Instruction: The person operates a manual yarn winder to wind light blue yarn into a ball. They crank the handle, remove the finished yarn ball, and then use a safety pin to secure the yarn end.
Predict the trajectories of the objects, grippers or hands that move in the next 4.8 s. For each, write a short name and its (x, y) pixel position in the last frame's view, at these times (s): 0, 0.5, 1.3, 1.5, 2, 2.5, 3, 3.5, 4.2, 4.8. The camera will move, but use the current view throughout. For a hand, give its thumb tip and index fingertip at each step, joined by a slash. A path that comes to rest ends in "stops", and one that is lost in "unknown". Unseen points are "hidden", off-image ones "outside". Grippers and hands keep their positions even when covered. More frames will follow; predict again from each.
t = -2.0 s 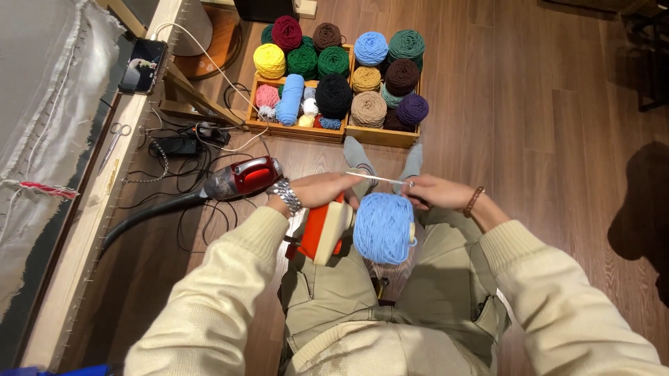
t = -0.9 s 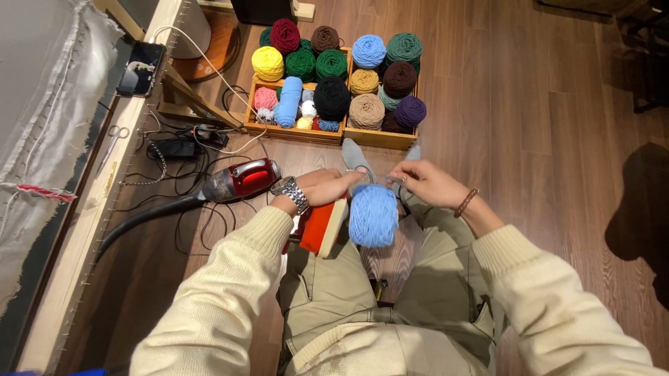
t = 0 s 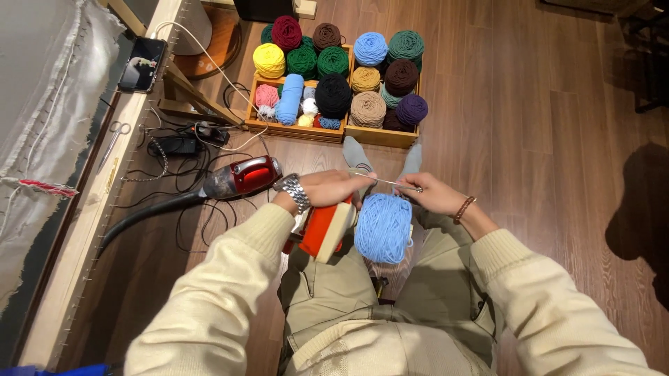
red and cream yarn winder: (327, 229) (333, 233) (319, 206) (322, 218) (330, 225) (319, 197) (325, 200) (321, 194) (328, 193) (332, 216)
light blue yarn ball: (384, 228) (380, 226) (379, 192) (380, 218) (375, 215) (375, 175) (371, 181) (381, 182) (377, 167) (381, 204)
left hand: (378, 175)/(363, 213) (379, 183)/(354, 211) (344, 143)/(350, 155) (366, 166)/(360, 200) (371, 174)/(352, 199) (333, 135)/(339, 140) (357, 138)/(342, 168) (343, 132)/(354, 167) (354, 125)/(348, 162) (375, 162)/(356, 187)
right hand: (396, 184)/(397, 197) (382, 196)/(377, 194) (391, 225)/(384, 233) (399, 190)/(399, 205) (379, 197)/(371, 188) (387, 221)/(380, 222) (388, 158)/(382, 164) (399, 204)/(387, 194) (384, 209)/(375, 215) (385, 168)/(376, 171)

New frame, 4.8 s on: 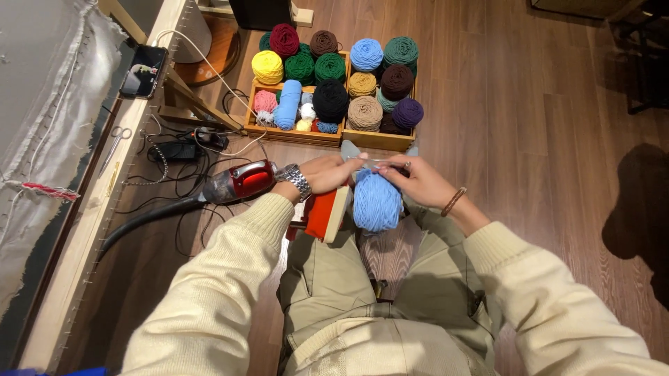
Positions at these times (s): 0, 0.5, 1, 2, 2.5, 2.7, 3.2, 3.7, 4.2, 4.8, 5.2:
red and cream yarn winder: (328, 213) (322, 196) (326, 219) (327, 197) (317, 210) (322, 219) (326, 207) (308, 209) (323, 216) (311, 191) (311, 211)
light blue yarn ball: (376, 202) (371, 174) (379, 217) (368, 167) (379, 212) (372, 215) (369, 182) (373, 213) (369, 205) (367, 168) (369, 213)
left hand: (370, 159)/(352, 185) (344, 127)/(346, 170) (374, 171)/(363, 202) (347, 129)/(337, 160) (354, 147)/(354, 186) (369, 166)/(349, 198) (351, 139)/(340, 157) (342, 148)/(346, 188) (366, 169)/(341, 189) (320, 128)/(330, 139) (345, 154)/(344, 194)
right hand: (380, 167)/(371, 169) (384, 218)/(376, 217) (386, 184)/(392, 190) (381, 198)/(372, 209) (391, 180)/(398, 198) (378, 177)/(380, 184) (366, 198)/(361, 210) (395, 189)/(400, 199) (394, 160)/(387, 171) (383, 214)/(387, 223) (397, 171)/(401, 178)

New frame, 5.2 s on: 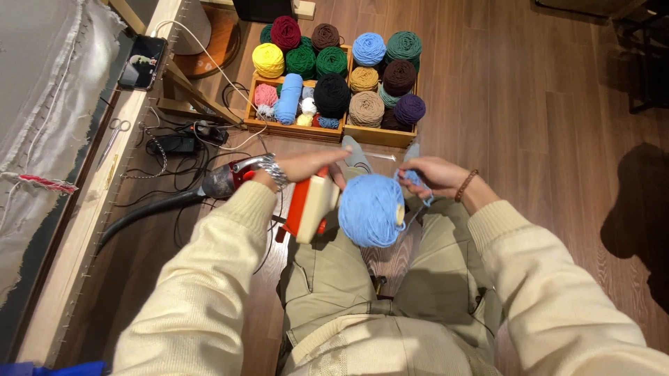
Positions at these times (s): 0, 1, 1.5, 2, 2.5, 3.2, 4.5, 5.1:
red and cream yarn winder: (313, 207) (295, 191) (322, 204) (302, 187) (324, 208) (320, 185) (322, 224) (336, 214)
light blue yarn ball: (371, 210) (357, 183) (362, 189) (363, 177) (368, 197) (363, 144) (383, 212) (392, 192)
left hand: (348, 149)/(346, 190) (307, 132)/(318, 131) (351, 146)/(334, 168) (320, 128)/(325, 131) (363, 155)/(341, 185) (299, 125)/(331, 159) (339, 184)/(351, 203) (352, 198)/(362, 199)
right hand: (399, 167)/(403, 175) (396, 187)/(398, 195) (374, 170)/(369, 178) (388, 194)/(391, 201) (378, 167)/(371, 169) (393, 169)/(387, 166) (413, 178)/(405, 163) (427, 163)/(416, 154)

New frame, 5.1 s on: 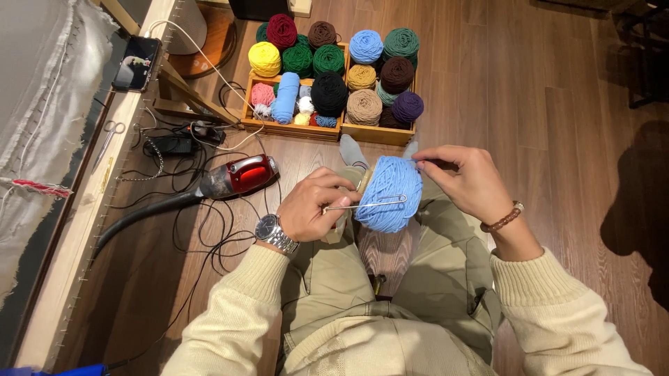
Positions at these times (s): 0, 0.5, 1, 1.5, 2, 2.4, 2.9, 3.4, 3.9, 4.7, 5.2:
red and cream yarn winder: (332, 217) (333, 225) (333, 233) (332, 236) (333, 241) (334, 243) (333, 243) (331, 226) (336, 212) stops
light blue yarn ball: (389, 194) (388, 204) (392, 213) (392, 222) (396, 228) (398, 230) (396, 231) (391, 230) (397, 224) (409, 226) (409, 226)
left hand: (348, 201)/(358, 202) (341, 199)/(358, 205) (334, 193)/(358, 207) (338, 199)/(359, 209) (344, 201)/(364, 216) (342, 198)/(364, 215) (343, 200)/(360, 219) (348, 217)/(344, 227) (367, 212)/(350, 214) (372, 225)/(351, 217) (369, 211)/(351, 212)
right hand: (424, 165)/(413, 156) (413, 170)/(401, 160) (409, 177)/(413, 152) (417, 192)/(410, 179) (419, 191)/(416, 184) (420, 198)/(412, 191) (428, 222)/(402, 180) (414, 266)/(384, 191) (416, 247)/(401, 190) (427, 255)/(414, 186) (425, 256)/(402, 195)

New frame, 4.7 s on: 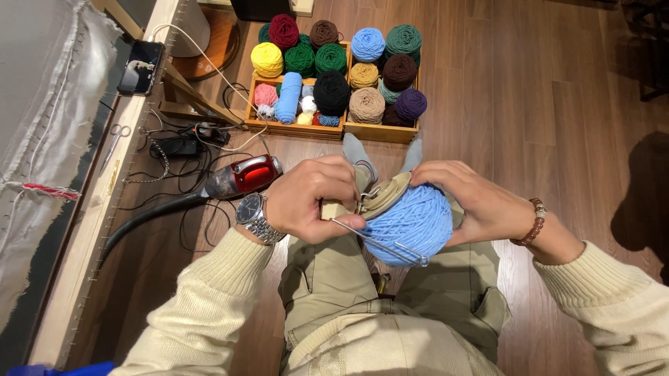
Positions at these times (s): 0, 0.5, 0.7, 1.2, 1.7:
light blue yarn ball: (407, 223) (407, 224) (401, 219) (398, 207) (398, 206)
left hand: (367, 222)/(347, 215) (364, 209)/(348, 210) (353, 186)/(341, 201) (339, 159)/(343, 187) (335, 151)/(345, 180)
right hand: (425, 252)/(411, 183) (423, 253)/(399, 192) (421, 247)/(397, 196) (412, 223)/(394, 189) (392, 214)/(390, 183)

